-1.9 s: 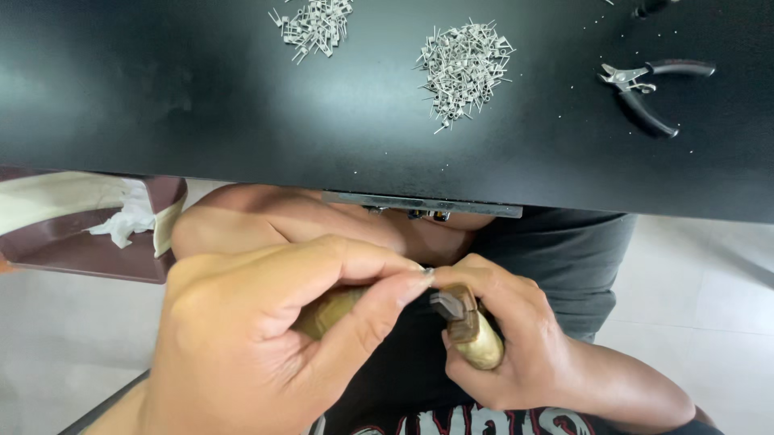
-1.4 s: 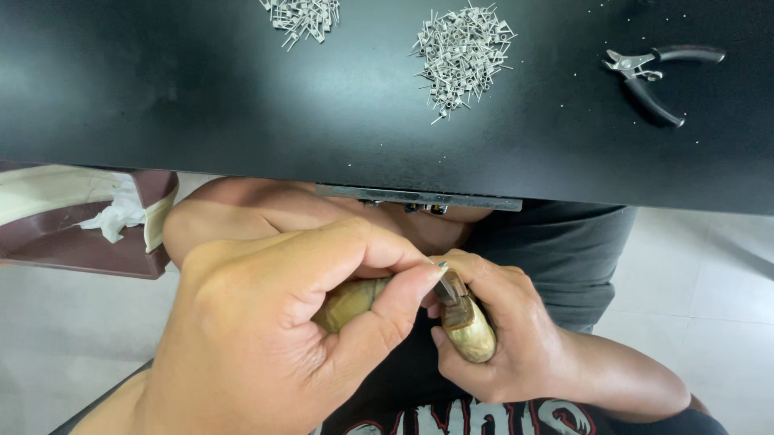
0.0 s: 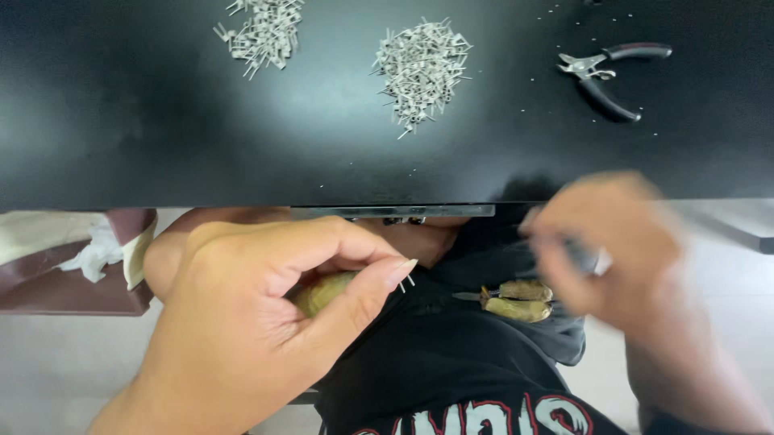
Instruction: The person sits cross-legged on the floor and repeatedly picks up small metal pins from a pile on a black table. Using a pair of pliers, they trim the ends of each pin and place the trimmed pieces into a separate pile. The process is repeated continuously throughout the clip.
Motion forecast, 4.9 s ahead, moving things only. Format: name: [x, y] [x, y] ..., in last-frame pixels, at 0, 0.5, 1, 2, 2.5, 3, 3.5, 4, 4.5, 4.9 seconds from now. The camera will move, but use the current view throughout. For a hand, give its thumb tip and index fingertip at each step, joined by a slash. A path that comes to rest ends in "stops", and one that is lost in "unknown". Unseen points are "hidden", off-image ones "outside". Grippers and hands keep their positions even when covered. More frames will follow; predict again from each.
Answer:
black-handled flush cutters: [605, 73] [682, 85] [481, 302] [470, 301] [448, 287] [435, 271] [597, 78] [608, 68] [608, 80] [608, 80]
awl with yellowish taped handle: [327, 292] [342, 304] hidden hidden hidden hidden hidden hidden hidden [162, 126]
small two-legged metal pin: [406, 280] [409, 291] [440, 267] [442, 273] [434, 256] [416, 241] [326, 168] [309, 145] [300, 141] [331, 180]
left hand: [395, 264]/[385, 288] [393, 291]/[390, 274] [423, 270]/[433, 259] [421, 280]/[425, 259] [415, 260]/[419, 246] [398, 250]/[402, 237] [322, 156]/[319, 164] [297, 132]/[295, 135] [170, 85]/[227, 82] [117, 88]/[209, 85]
right hand: [547, 226]/[532, 240] [636, 102]/[695, 16] [501, 331]/[404, 212] [480, 325]/[395, 200] [456, 299]/[395, 195] [400, 259]/[438, 303] [564, 64]/[591, 57] [564, 66]/[582, 36] [317, 148]/[312, 127] [313, 149]/[311, 147]

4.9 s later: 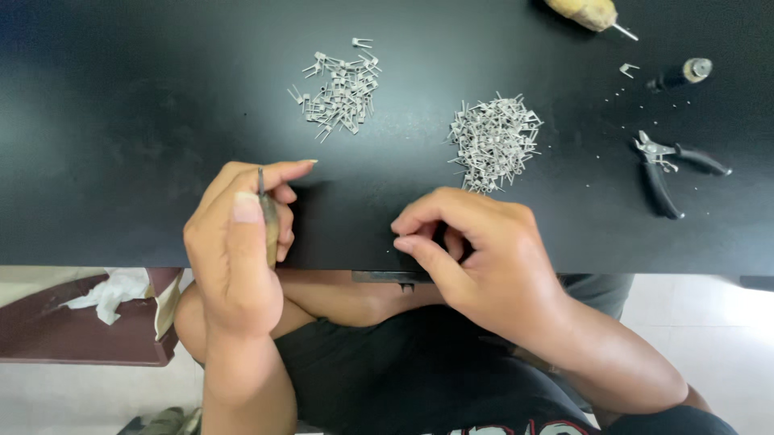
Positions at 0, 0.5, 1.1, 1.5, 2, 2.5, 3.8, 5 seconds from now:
pliers with yellowish taped handles: hidden hidden [524, 350] [560, 408] [548, 402] [559, 414] [555, 420] [486, 299]
awl with yellowish taped handle: [269, 224] [428, 379] [475, 405] outside outside outside outside [340, 260]
small two-legged metal pin: [425, 271] [475, 334] [536, 366] [568, 384] [564, 380] [581, 414] [571, 413] [402, 237]
left hand: [240, 195]/[307, 173] [467, 356]/[473, 315] [547, 389]/[540, 379] [599, 418]/[578, 403] [585, 429]/[569, 431] outside outside [379, 234]/[391, 228]
right hand: [404, 237]/[405, 238] [494, 341]/[500, 332] [559, 364]/[534, 345] outside/[514, 379] outside/[525, 385] outside/[534, 390] outside/[532, 398] [473, 255]/[448, 263]

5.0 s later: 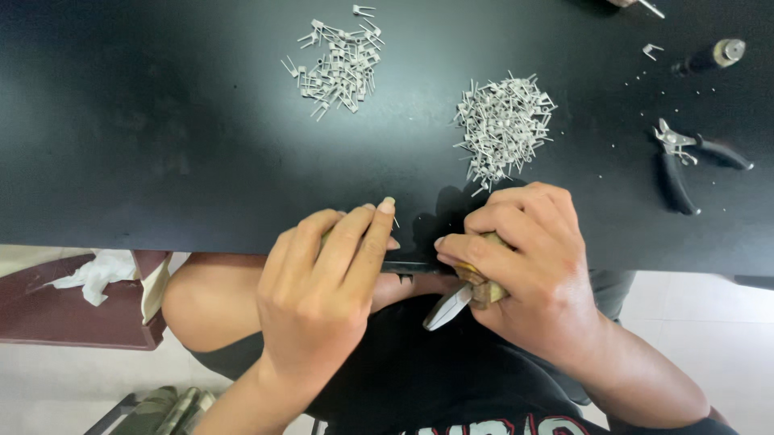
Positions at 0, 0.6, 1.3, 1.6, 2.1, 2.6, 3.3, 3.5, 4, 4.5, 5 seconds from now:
pliers with yellowish taped handles: [481, 288] [420, 254] [592, 101] [578, 102] [588, 105] [675, 235] [631, 404] [544, 402] [509, 366] [519, 392] [497, 386]
awl with yellowish taped handle: [327, 242] [260, 196] [249, 189] [251, 189] [249, 193] [330, 280] [470, 432] [421, 389] [421, 380] [419, 414] [391, 392]
small two-legged metal pin: [395, 220] [389, 166] [381, 101] stops
small two-legged metal pin: hidden hidden hidden hidden hidden hidden [538, 391] [481, 336] [471, 339] [487, 365] [450, 335]
small two-legged metal pin: hidden hidden hidden hidden [553, 59] [564, 24] [564, 24] [564, 24] hidden hidden hidden
left hand: [370, 216]/[384, 210] [290, 165]/[312, 179] [285, 154]/[302, 176] [285, 154]/[294, 188] [283, 155]/[293, 187] [421, 312]/[442, 268] [534, 410]/[534, 380] [480, 357]/[471, 323] [472, 368]/[466, 334] [476, 393]/[478, 363] [442, 378]/[457, 349]
right hand: [470, 242]/[443, 249] [399, 203]/[392, 210] [574, 107]/[555, 95] [566, 104]/[554, 99] [584, 106]/[581, 105] [561, 210]/[578, 225] [566, 422]/[547, 356] [504, 432]/[503, 412] [519, 383]/[478, 333] [522, 404]/[481, 349] [506, 411]/[474, 369]

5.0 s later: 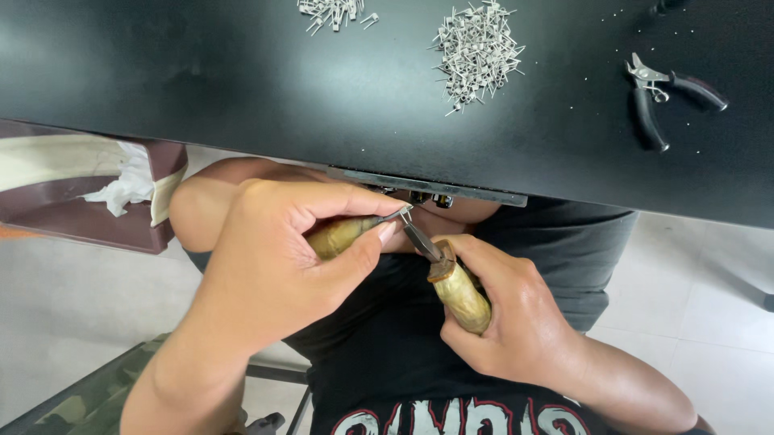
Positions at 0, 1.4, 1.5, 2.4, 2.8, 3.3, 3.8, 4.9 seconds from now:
pliers with yellowish taped handles: [451, 283] [491, 273] [494, 280] [491, 331] [506, 363] [507, 388] [481, 277] [452, 268]
awl with yellowish taped handle: [339, 236] [346, 258] [333, 252] [366, 321] [383, 358] [382, 368] hidden [338, 235]
small two-legged metal pin: [405, 215] [411, 237] [389, 234] [404, 359] [426, 401] [412, 291] [399, 198] [413, 211]
left hand: [385, 230]/[403, 209] [407, 247]/[397, 229] [384, 241]/[382, 230] [407, 364]/[395, 331] [420, 413]/[435, 373] [425, 408]/[418, 414] [392, 197]/[387, 201] [404, 217]/[416, 194]
right hand: [458, 308]/[431, 263] [456, 285]/[451, 232] [473, 267]/[458, 228] [485, 331]/[463, 271] [496, 350]/[465, 309] [496, 363]/[471, 342] [465, 283]/[446, 238] [447, 283]/[412, 234]

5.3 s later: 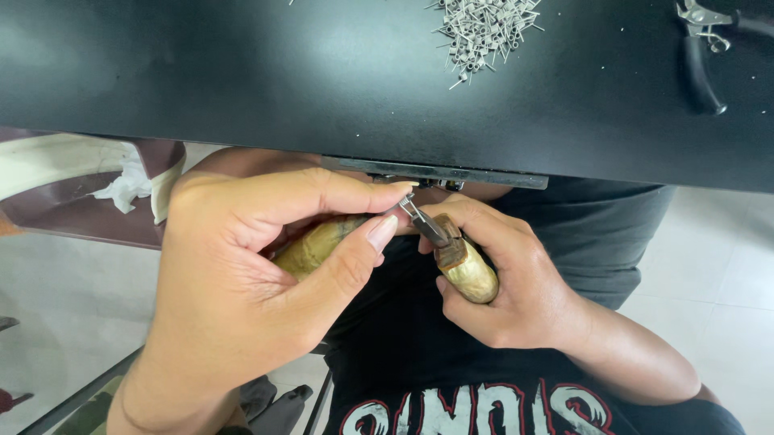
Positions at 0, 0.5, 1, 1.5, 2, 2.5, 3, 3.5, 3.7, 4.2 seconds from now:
pliers with yellowish taped handles: [460, 260] [462, 279] [465, 289] [471, 310] [474, 314] [479, 309] [468, 319] [478, 319] [473, 323] [525, 284]
awl with yellowish taped handle: [314, 245] [311, 249] [314, 255] [322, 294] [331, 338] [330, 306] [337, 311] [335, 312] [343, 312] [333, 300]
small two-legged metal pin: [409, 205] [408, 212] [408, 220] [412, 255] [443, 298] [430, 264] [436, 270] stops
left hand: [395, 218]/[406, 197] [397, 202]/[384, 228] [397, 208]/[390, 231] [369, 258]/[386, 253] [425, 308]/[429, 288] [372, 286]/[374, 283] [380, 284]/[375, 286] [377, 288]/[370, 294] [388, 289]/[380, 298] [376, 261]/[367, 276]
right hand: [452, 278]/[411, 228] [444, 309]/[399, 256] [449, 320]/[401, 277] [465, 338]/[410, 301] [434, 341]/[430, 275] [458, 317]/[429, 269] [440, 317]/[427, 295] [452, 319]/[424, 275] [450, 324]/[420, 283] [537, 314]/[505, 265]

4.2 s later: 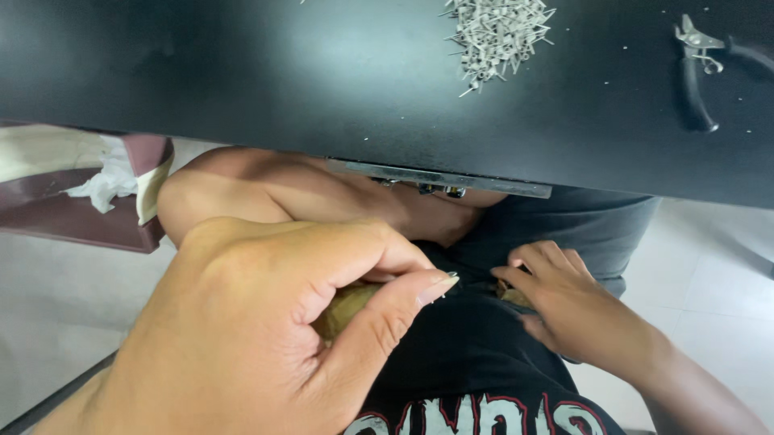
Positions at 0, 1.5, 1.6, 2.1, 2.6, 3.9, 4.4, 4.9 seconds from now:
black-handled flush cutters: [712, 58] [570, 300] [569, 299] [559, 300] [525, 292] [699, 38] [699, 48] [699, 48]
awl with yellowish taped handle: [346, 308] hidden hidden hidden hidden hidden hidden [203, 30]
small two-legged metal pin: [451, 277] [556, 254] [554, 253] [546, 257] [548, 248] [380, 104] [371, 100] [334, 10]
left hand: [391, 269]/[379, 284] [539, 264]/[531, 237] [533, 266]/[524, 238] [525, 265]/[519, 238] [530, 254]/[517, 231] [367, 89]/[369, 94] [357, 106]/[337, 71] outside/[275, 5]
right hand: [526, 322]/[495, 274] [608, 341]/[486, 171] [611, 341]/[481, 167] [593, 340]/[489, 168] [509, 331]/[510, 183] [665, 32]/[695, 12] [414, 101]/[405, 98] [369, 5]/outside

